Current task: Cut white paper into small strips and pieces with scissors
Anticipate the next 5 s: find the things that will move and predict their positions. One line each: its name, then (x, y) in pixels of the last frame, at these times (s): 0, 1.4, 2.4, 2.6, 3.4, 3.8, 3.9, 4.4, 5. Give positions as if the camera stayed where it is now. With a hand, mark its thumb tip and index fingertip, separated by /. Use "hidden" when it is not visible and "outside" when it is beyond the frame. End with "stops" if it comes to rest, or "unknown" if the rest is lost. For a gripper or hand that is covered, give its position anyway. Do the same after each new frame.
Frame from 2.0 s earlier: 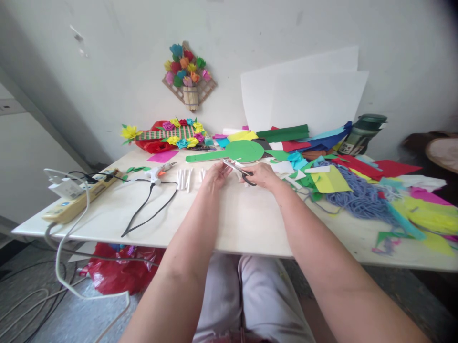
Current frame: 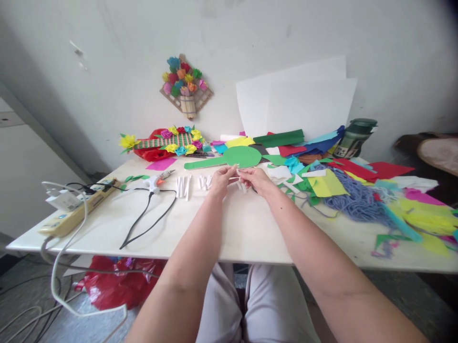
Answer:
green paddle-shaped paper cutout: (233, 158) (233, 158) (231, 157) (231, 156) (236, 157) (237, 154) (235, 154) (237, 144) (223, 139)
small folded white paper strip: (237, 172) (243, 166) (232, 157) (234, 160) (237, 159) (233, 151) (233, 151) (236, 150) (243, 166)
left hand: (236, 166)/(236, 172) (231, 175)/(232, 171) (208, 168)/(208, 159) (210, 167)/(209, 157) (211, 167)/(212, 157) (217, 159)/(217, 147) (218, 159)/(218, 147) (223, 162)/(215, 162) (225, 163)/(224, 164)
right hand: (236, 173)/(238, 176) (242, 171)/(244, 175) (235, 160)/(236, 163) (236, 163)/(237, 165) (238, 165)/(237, 168) (230, 156)/(230, 158) (230, 155)/(230, 156) (233, 154)/(234, 156) (238, 172)/(239, 174)

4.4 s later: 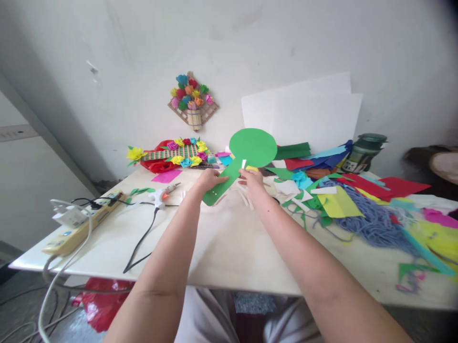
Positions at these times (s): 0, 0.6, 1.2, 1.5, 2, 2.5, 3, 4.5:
green paddle-shaped paper cutout: (243, 159) (230, 155) (226, 150) (242, 139) (242, 156) (243, 171) (255, 171) (272, 151)
small folded white paper strip: (243, 165) (251, 183) (236, 197) (237, 194) stops
left hand: (230, 178)/(222, 178) (232, 179)/(231, 180) (228, 177)/(230, 174) (233, 178)/(236, 176) (242, 191)/(237, 193) (240, 188)/(235, 191) (241, 186)/(235, 187) (236, 187)/(233, 186)
right hand: (239, 169)/(241, 171) (246, 189)/(247, 191) (236, 206)/(238, 206) (235, 202)/(237, 203) (240, 193)/(240, 199) (245, 187)/(246, 189) (246, 187)/(246, 189) (240, 191)/(252, 182)

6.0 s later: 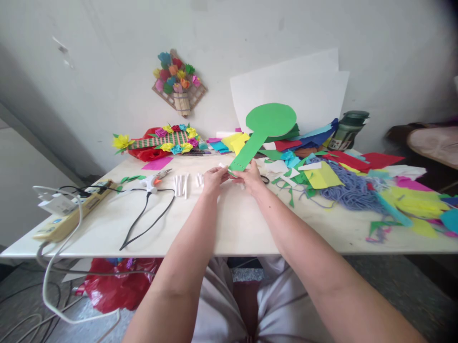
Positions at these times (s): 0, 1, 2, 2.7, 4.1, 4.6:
green paddle-shaped paper cutout: (263, 132) (260, 128) (257, 128) (257, 124) (244, 145) (242, 147)
small folded white paper strip: (230, 172) (227, 170) (225, 170) (226, 171) (221, 165) (223, 166)
right hand: (231, 170)/(244, 161) (232, 170)/(243, 160) (231, 171)/(242, 160) (231, 172)/(242, 159) (267, 161)/(265, 158) (245, 171)/(245, 171)

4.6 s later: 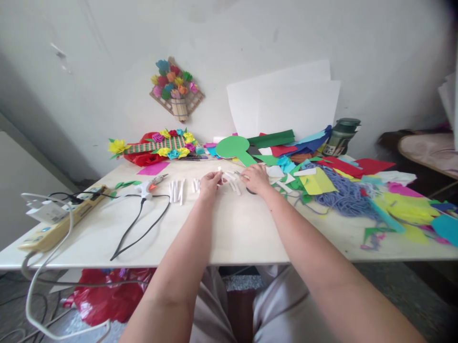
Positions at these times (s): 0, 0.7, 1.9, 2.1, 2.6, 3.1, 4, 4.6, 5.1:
small folded white paper strip: (220, 171) (220, 173) (217, 176) (221, 176) (233, 178) (237, 177) (236, 177) (230, 167) (230, 166)
left hand: (223, 170)/(223, 175) (224, 171)/(223, 178) (221, 174)/(220, 176) (228, 175)/(227, 176) (231, 175)/(231, 182) (233, 176)/(230, 182) (236, 185)/(234, 189) (231, 171)/(233, 174) (230, 172)/(232, 172)
right hand: (241, 177)/(241, 177) (243, 189)/(239, 189) (243, 191)/(241, 192) (242, 187)/(240, 189) (236, 182)/(236, 184) (239, 176)/(242, 180) (238, 178)/(239, 179) (239, 170)/(239, 175) (229, 177)/(232, 183)

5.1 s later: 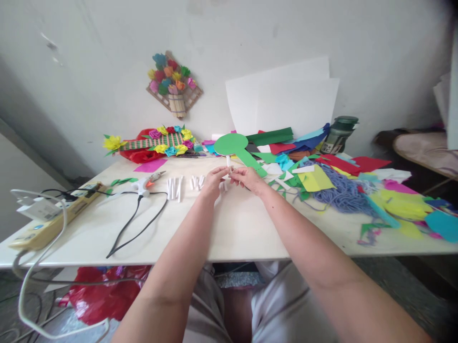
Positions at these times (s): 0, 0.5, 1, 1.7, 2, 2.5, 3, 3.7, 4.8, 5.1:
black-handled scissors: (248, 185) (248, 185) (248, 185) (248, 185) (245, 180) (246, 178) (242, 172) (236, 177) (232, 178) (232, 179)
small folded white paper strip: (228, 163) (226, 167) (228, 173) (222, 167) stops
left hand: (229, 169)/(231, 169) (228, 167)/(227, 170) (224, 167)/(225, 169) (223, 166)/(223, 169) (218, 166)/(220, 164) (219, 166)/(221, 165) (222, 170)/(221, 166) stops
right hand: (228, 174)/(231, 180) (226, 176)/(228, 182) (228, 180)/(229, 184) (238, 172)/(239, 177) (244, 179)/(249, 177) (252, 184)/(250, 180) (245, 176)/(246, 170) (229, 175)/(233, 180) (226, 177)/(230, 184) (225, 178)/(229, 184)

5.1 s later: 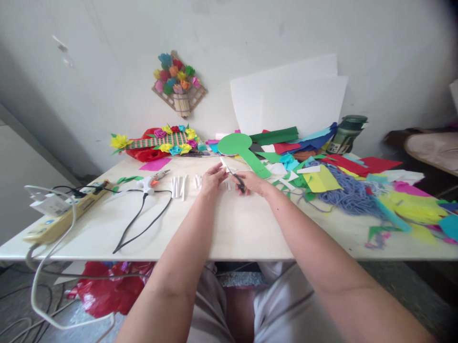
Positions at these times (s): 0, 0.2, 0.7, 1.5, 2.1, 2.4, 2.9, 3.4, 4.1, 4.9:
right hand: (228, 178)/(233, 184) (229, 177)/(233, 183) (230, 177)/(231, 182) (229, 176)/(228, 178) (229, 178)/(227, 177) (229, 177)/(227, 173) (227, 176)/(228, 167) stops

